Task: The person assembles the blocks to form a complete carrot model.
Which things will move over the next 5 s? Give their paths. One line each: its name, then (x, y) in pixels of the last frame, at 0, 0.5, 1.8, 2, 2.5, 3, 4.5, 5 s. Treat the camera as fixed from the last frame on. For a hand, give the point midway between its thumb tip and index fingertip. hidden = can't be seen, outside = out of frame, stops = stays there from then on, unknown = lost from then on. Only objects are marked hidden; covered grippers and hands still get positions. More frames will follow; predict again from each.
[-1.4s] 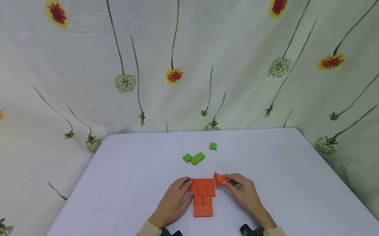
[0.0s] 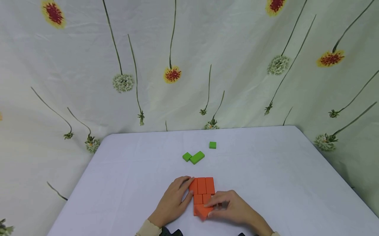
long green rectangular block: (197, 157) (197, 157) (197, 157) (197, 157) (197, 157) (198, 162) (201, 174) (201, 174)
right hand: (199, 210) (198, 216) (205, 170) (202, 163) (194, 158) (195, 162) (202, 159) (205, 148)

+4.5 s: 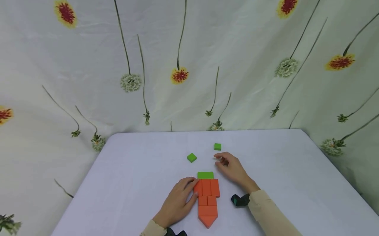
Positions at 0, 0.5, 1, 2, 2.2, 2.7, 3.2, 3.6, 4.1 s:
small green square block: (217, 147) (217, 147) (217, 154) (215, 169) stops
small green square block: (192, 157) (192, 157) (192, 157) (192, 157) (192, 157) (192, 157) (192, 157) (192, 157) (196, 167)
left hand: (192, 186) (192, 186) (192, 186) (192, 186) (192, 186) (188, 181) (180, 161) (184, 159) (187, 168)
right hand: (208, 160) (210, 149) (211, 155) (208, 171) (209, 172) (207, 185) stops

